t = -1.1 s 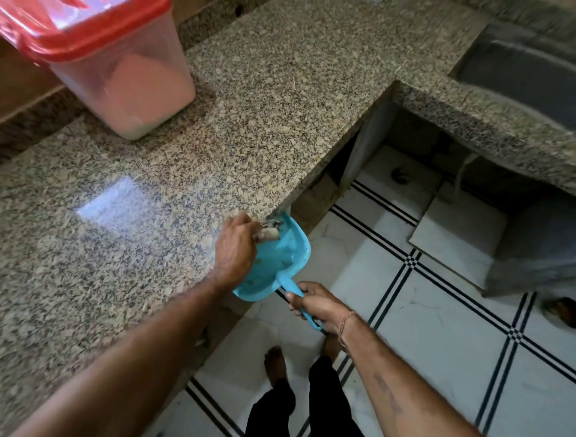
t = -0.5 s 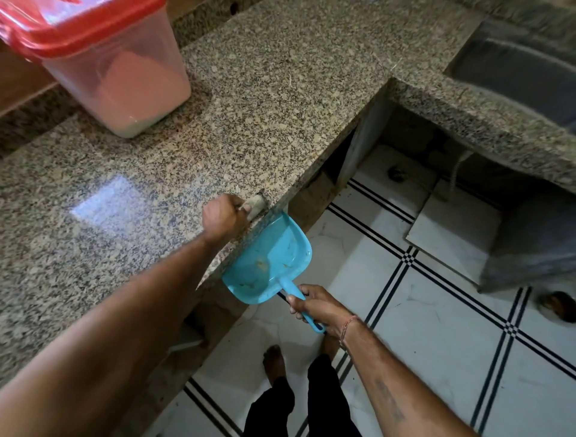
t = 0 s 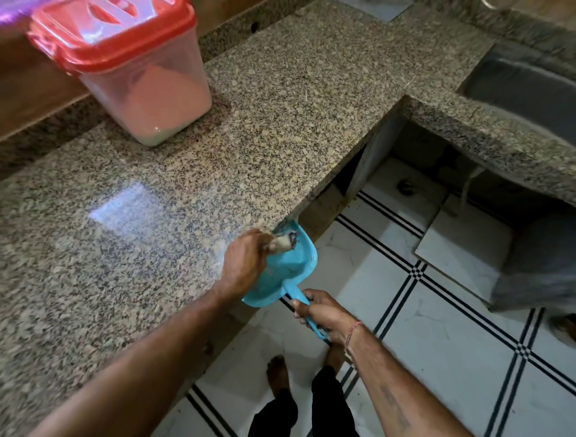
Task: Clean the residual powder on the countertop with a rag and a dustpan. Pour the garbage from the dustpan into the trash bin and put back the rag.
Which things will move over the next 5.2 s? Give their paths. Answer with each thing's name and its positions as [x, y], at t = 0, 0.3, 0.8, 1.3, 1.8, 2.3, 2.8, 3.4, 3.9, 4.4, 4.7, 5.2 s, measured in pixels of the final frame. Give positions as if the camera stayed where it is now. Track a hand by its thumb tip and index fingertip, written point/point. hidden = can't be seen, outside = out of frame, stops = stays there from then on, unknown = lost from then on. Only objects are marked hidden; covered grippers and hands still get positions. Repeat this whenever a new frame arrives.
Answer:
blue plastic dustpan: [285, 268] [281, 265] [284, 276] [267, 310] outside outside outside outside outside outside outside hidden
small grey checked rag: [280, 242] [243, 220] [278, 247] [241, 306] outside outside outside outside outside outside outside outside
left hand: [269, 245]/[273, 241] [238, 222]/[232, 224] [268, 250]/[269, 248] [236, 316]/[235, 315] outside outside outside outside outside outside outside outside
right hand: [292, 301]/[291, 303] [298, 301]/[296, 303] [290, 313]/[291, 317] [298, 357]/[300, 361] outside outside outside outside outside outside outside outside

